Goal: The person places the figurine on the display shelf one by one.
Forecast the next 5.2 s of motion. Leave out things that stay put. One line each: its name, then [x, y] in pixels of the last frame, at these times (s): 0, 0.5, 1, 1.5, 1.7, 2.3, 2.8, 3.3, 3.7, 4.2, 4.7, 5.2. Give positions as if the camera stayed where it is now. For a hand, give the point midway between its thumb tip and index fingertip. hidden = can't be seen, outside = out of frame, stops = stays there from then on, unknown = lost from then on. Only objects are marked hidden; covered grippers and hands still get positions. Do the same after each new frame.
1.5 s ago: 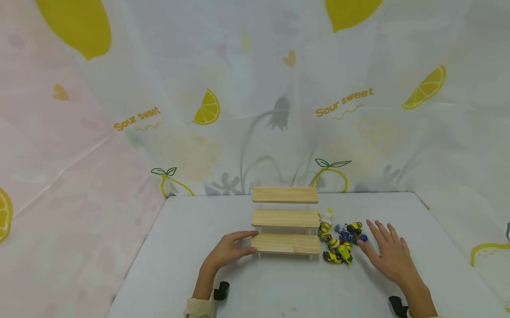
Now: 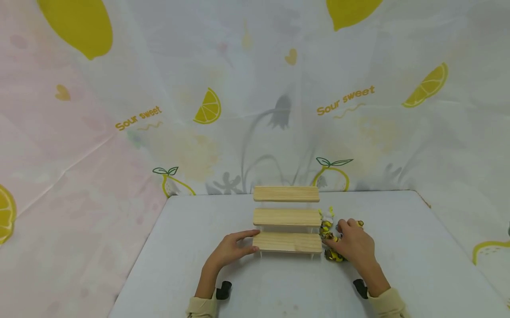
minion figurine in beige outfit: [332, 238] [333, 237] [333, 237] [338, 238] [336, 234] [300, 231] [276, 231] [267, 236] stops
right hand: [328, 240] [325, 240] [329, 239] [336, 233] [334, 230] [297, 227] [271, 227] [261, 232] [258, 234] [258, 235] [284, 233] [311, 238]

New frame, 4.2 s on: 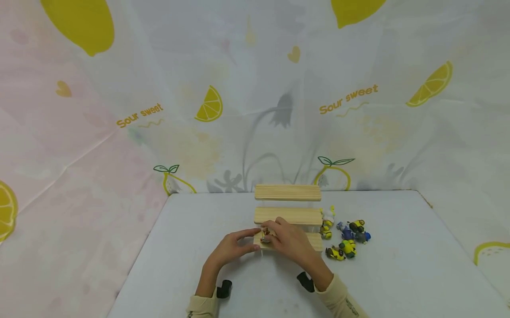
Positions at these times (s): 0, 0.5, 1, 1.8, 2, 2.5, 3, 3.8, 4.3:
yellow and green minion figurine: [347, 248] [347, 248] [347, 248] [347, 248] [347, 248] [346, 244] [347, 243] [333, 229] [307, 229]
right hand: [259, 234] [285, 232] [312, 237] [341, 250] [342, 251] [339, 249] [343, 248] [332, 228] [303, 229]

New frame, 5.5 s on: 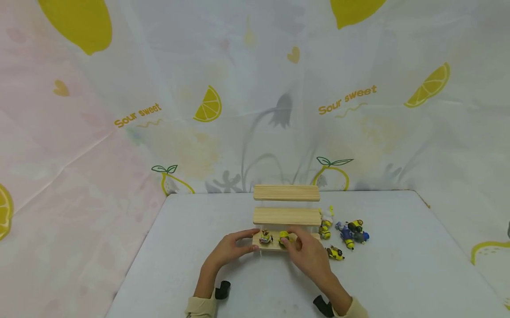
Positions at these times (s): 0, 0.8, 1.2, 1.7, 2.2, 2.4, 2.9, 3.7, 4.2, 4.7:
right hand: [279, 237] [279, 239] [279, 240] [278, 238] [278, 238] [278, 238] [289, 239] [324, 239] [335, 252] [335, 255]

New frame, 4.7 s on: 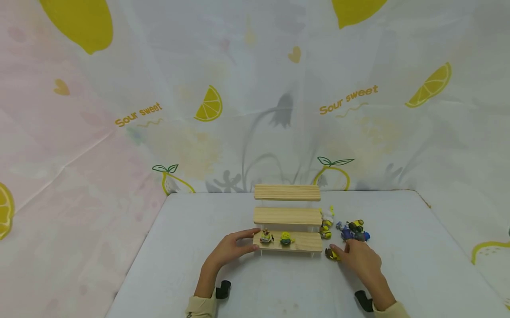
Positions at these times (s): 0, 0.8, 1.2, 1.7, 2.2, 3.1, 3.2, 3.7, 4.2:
yellow and brown minion figurine: [333, 254] [336, 259] [335, 256] [340, 247] [331, 235] [315, 235] stops
right hand: [336, 255] [336, 266] [336, 260] [339, 248] [329, 237] [312, 236] [311, 236] [309, 237] [318, 236]

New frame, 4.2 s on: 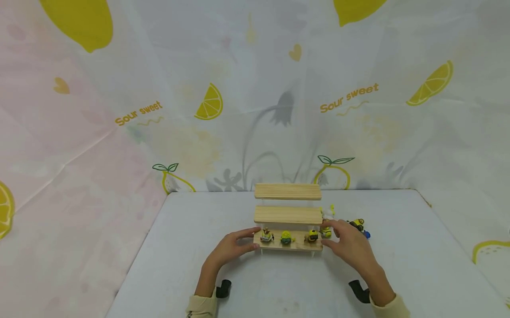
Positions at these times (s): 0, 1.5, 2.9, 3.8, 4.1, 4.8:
yellow and gray minion figurine: [327, 232] [327, 230] [330, 231] [313, 210] [292, 206] [268, 203]
right hand: [318, 236] [324, 240] [325, 234] [306, 212] [286, 208] [262, 205]

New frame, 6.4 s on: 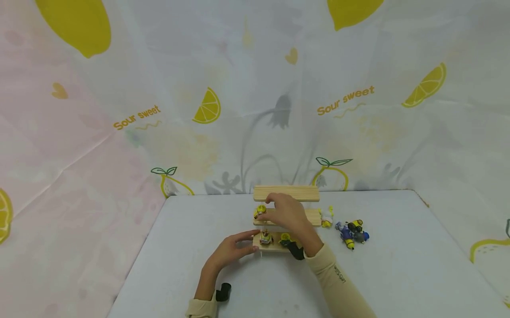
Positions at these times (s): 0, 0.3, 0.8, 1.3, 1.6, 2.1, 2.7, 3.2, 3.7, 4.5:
right hand: [258, 212] [268, 212] [282, 212] [295, 213] [306, 217] [323, 223] [337, 231] [342, 243] [345, 247] [343, 236]

